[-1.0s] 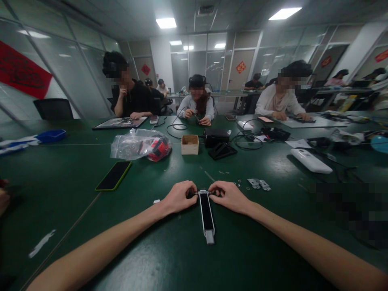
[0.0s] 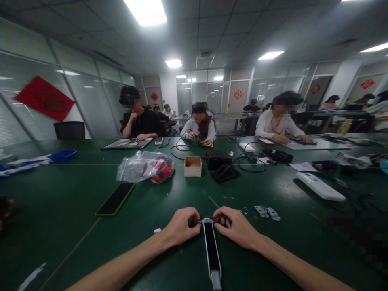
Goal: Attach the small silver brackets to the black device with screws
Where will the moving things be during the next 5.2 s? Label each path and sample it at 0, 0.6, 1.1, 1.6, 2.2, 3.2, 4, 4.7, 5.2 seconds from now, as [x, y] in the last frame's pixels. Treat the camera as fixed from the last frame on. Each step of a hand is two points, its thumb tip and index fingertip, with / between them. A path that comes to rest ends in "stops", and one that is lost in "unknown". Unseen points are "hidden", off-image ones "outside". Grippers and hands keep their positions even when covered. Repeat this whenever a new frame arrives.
left hand: [199, 226]/[199, 224] [199, 226]/[200, 224] [200, 226]/[201, 224] [200, 225]/[201, 224] [202, 224]/[201, 224] [206, 227]/[205, 213] [204, 224]/[206, 221] [197, 225]/[199, 223] [198, 224]/[200, 224]
right hand: [217, 225]/[214, 221] [219, 224]/[214, 221] [218, 222]/[214, 216] [253, 202]/[251, 206] [258, 214]/[255, 214] [219, 218]/[220, 221] [206, 223]/[205, 226] [221, 224]/[219, 223] [221, 223]/[220, 224]

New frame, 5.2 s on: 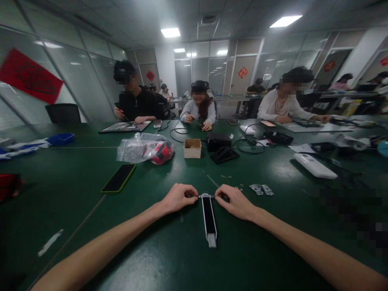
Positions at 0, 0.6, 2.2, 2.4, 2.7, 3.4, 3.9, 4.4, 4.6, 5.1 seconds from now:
small silver bracket: [256, 189] [256, 189] [256, 190] [253, 188] [248, 186] [187, 192] [189, 198] [192, 199] stops
left hand: [196, 199]/[198, 199] [199, 198]/[200, 197] [199, 200]/[200, 194] [198, 203]/[199, 192] [192, 200]/[194, 186] [190, 187]/[186, 196] [191, 195]/[186, 203] [194, 196]/[190, 204] [196, 198]/[195, 196] [195, 199]/[196, 198]
right hand: [217, 197]/[216, 199] [217, 199]/[216, 199] [256, 182]/[257, 182] unknown

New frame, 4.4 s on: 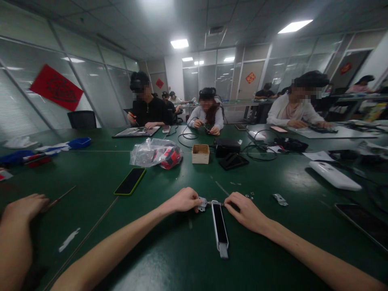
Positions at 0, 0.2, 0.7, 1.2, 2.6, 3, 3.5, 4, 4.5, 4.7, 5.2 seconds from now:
small silver bracket: [280, 200] [280, 200] [280, 200] [280, 200] [279, 201] [228, 201] [228, 209] [226, 209] [225, 209] [225, 209] [225, 205]
left hand: [204, 201]/[199, 209] [205, 203]/[204, 201] [205, 204]/[206, 203] stops
right hand: [227, 204]/[225, 207] [227, 204]/[225, 207] [227, 204]/[225, 208] [227, 204]/[225, 207] [272, 196]/[273, 197] [230, 204]/[231, 208] [226, 205]/[225, 209] [225, 205]/[224, 206] stops

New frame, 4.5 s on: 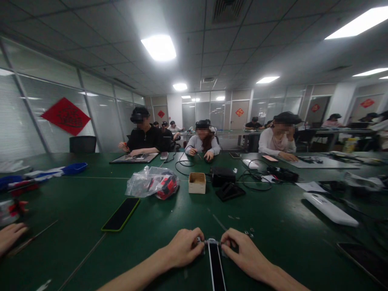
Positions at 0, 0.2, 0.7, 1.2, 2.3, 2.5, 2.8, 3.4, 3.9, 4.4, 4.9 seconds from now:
right hand: [224, 244]/[223, 247] [225, 244]/[223, 247] [226, 247]/[222, 245] [225, 248]/[222, 244] [224, 248]/[223, 245] [229, 231]/[228, 230] [252, 217]/[250, 219] [256, 230]/[255, 230] [254, 227]/[255, 229] [229, 246]/[226, 242] [228, 243]/[224, 245]

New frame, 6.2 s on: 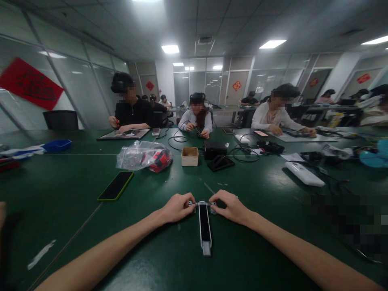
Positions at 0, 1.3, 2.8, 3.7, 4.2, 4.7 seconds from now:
left hand: [194, 206]/[194, 206] [194, 207]/[194, 205] [201, 208]/[200, 201] [203, 210]/[205, 208] [196, 207]/[200, 204] [192, 205]/[192, 203]
right hand: [214, 206]/[211, 203] [221, 189]/[219, 188] [210, 203]/[210, 207] [205, 212]/[205, 216] [205, 204]/[205, 207] [215, 200]/[216, 203]

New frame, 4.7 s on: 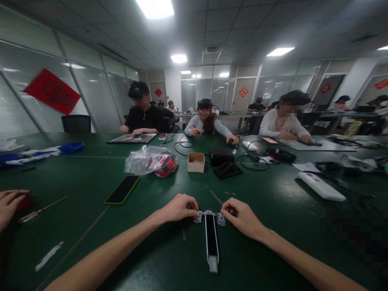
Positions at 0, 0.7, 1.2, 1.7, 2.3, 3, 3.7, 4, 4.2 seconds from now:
right hand: [223, 210]/[223, 213] [221, 215]/[221, 217] [222, 215]/[221, 217] [221, 215]/[221, 217] [221, 215]/[220, 217] [220, 214]/[220, 217] [222, 213]/[221, 214] [235, 196]/[234, 197] [243, 206]/[241, 204]

